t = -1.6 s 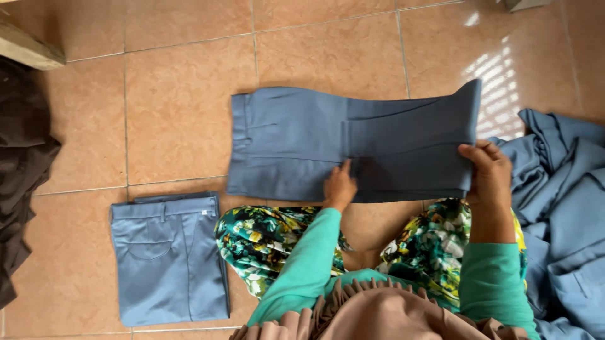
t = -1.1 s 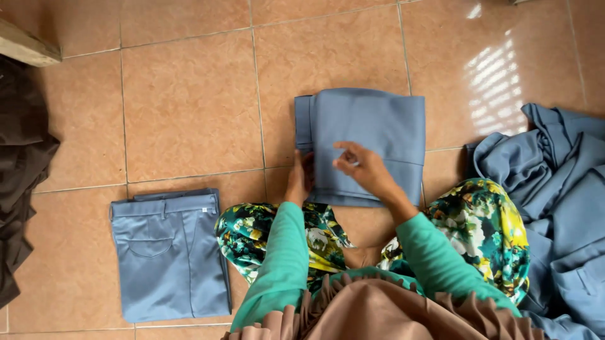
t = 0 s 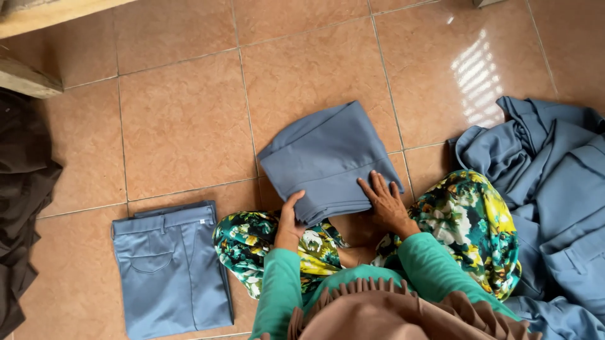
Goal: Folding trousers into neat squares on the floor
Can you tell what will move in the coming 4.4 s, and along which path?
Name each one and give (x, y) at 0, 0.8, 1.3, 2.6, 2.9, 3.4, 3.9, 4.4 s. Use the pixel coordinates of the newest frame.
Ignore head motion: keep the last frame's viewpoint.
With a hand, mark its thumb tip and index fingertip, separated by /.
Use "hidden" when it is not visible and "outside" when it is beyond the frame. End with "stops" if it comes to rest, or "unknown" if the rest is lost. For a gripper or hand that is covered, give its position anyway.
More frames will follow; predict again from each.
blue-grey trousers: (331, 162) (334, 143) (342, 148) (352, 138) (352, 141) (350, 143) (331, 164) (202, 195)
left hand: (304, 189)/(306, 192) (335, 184)/(338, 198) (298, 180)/(282, 188) (292, 187)/(297, 192) (295, 190)/(286, 191) (350, 191)/(340, 196) (319, 195)/(309, 195) (172, 238)/(162, 228)
right hand: (361, 219)/(360, 180) (366, 191)/(370, 181) (379, 199)/(384, 187) (335, 78)/(339, 72) (366, 104)/(371, 91) (379, 193)/(396, 176) (380, 156)/(378, 159) (234, 135)/(232, 125)

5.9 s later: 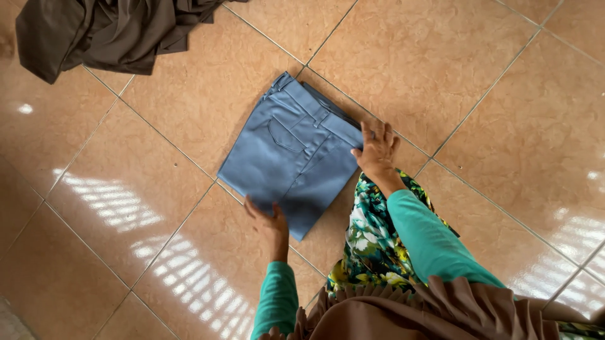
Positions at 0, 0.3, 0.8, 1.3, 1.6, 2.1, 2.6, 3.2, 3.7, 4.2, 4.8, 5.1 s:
left hand: (278, 204)/(248, 195) (314, 164)/(291, 146) (374, 146)/(356, 124) (463, 162)/(454, 134) (479, 176)/(472, 148) (561, 250)/(562, 218) outside outside outside outside outside outside
right hand: (353, 152)/(365, 123) (345, 149)/(351, 122) (395, 146)/(414, 121) (476, 182)/(506, 165) (497, 195)/(529, 183) (578, 268)/outside outside outside outside unknown

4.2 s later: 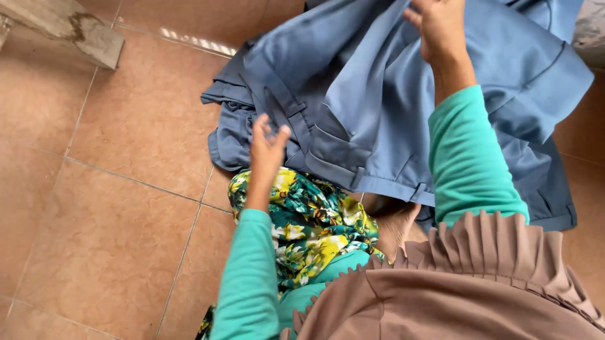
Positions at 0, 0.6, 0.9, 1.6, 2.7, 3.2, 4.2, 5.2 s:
blue-grey trousers: (429, 134) (418, 108) (358, 122) (346, 127) (287, 163) (296, 174) (289, 185) (206, 210)
left hand: (286, 128)/(266, 114) (295, 144)/(289, 149) (181, 139)/(191, 137) (250, 200)/(254, 179) (160, 236)/(161, 246) (179, 246)/(175, 250) (179, 216)/(198, 219) outside/(162, 328)

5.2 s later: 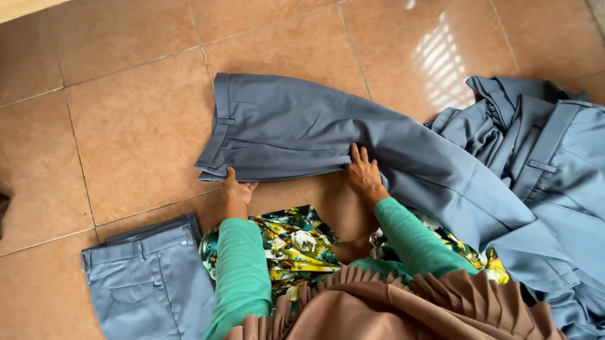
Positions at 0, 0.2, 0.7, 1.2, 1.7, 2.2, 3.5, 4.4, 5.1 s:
blue-grey trousers: (378, 142) (352, 141) (319, 154) (312, 155) (255, 157) (262, 157) (267, 150) (263, 152) (270, 154)
left hand: (226, 164)/(237, 172) (196, 159)/(199, 169) (184, 197)/(186, 208) (252, 158)/(270, 171) (167, 188)/(186, 182) (161, 199)/(177, 192) (225, 187)/(236, 204) (197, 171)/(192, 183) (251, 190)/(250, 201)
right hand: (349, 171)/(352, 168) (325, 170)/(327, 168) (303, 177)/(305, 177) (316, 184)/(319, 184) (351, 180)/(348, 180) (373, 175)/(366, 166) (395, 124)/(405, 117) (392, 159)/(396, 155) (383, 147)/(404, 145)

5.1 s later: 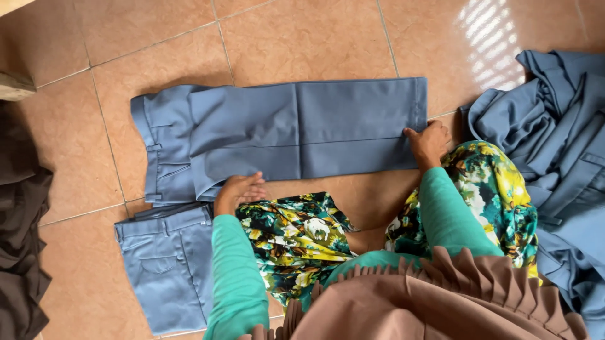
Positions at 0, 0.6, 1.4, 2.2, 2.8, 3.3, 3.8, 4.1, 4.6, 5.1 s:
blue-grey trousers: (282, 134) (328, 129) (296, 133) (293, 132) (295, 134) (331, 126) (341, 123) (330, 130) stops
left hand: (262, 170)/(262, 181) (354, 143)/(353, 131) (283, 138)/(286, 144) (315, 143)/(305, 123) (318, 165)/(303, 145) (351, 158)/(340, 143) (287, 141)/(305, 139) (288, 150)/(279, 149) (319, 148)/(307, 128) (283, 161)/(264, 148)
right hand: (405, 129)/(430, 126) (500, 67)/(508, 45) (341, 133)/(344, 113) (405, 115)/(419, 96) (409, 143)/(427, 119) (446, 126)/(443, 101) (323, 157)/(319, 127) (365, 151)/(365, 133) (357, 147)/(357, 127) (372, 137)/(380, 115)

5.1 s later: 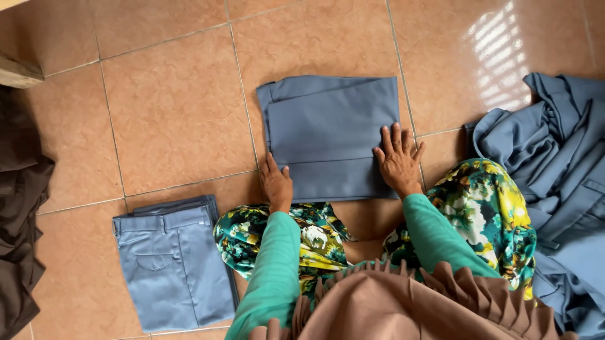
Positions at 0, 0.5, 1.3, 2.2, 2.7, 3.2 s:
blue-grey trousers: (331, 139) (335, 143) (323, 135) (326, 126) (324, 128) (323, 137)
left hand: (286, 167)/(267, 152) (303, 168)/(284, 158) (320, 137)/(314, 123) (270, 176)/(267, 174) (275, 179)/(268, 182) (322, 181)/(313, 183)
right hand: (375, 150)/(385, 129) (364, 208)/(370, 167) (372, 179)/(384, 161) (381, 191)/(385, 188) (374, 194)/(376, 196) (384, 173)/(381, 174)

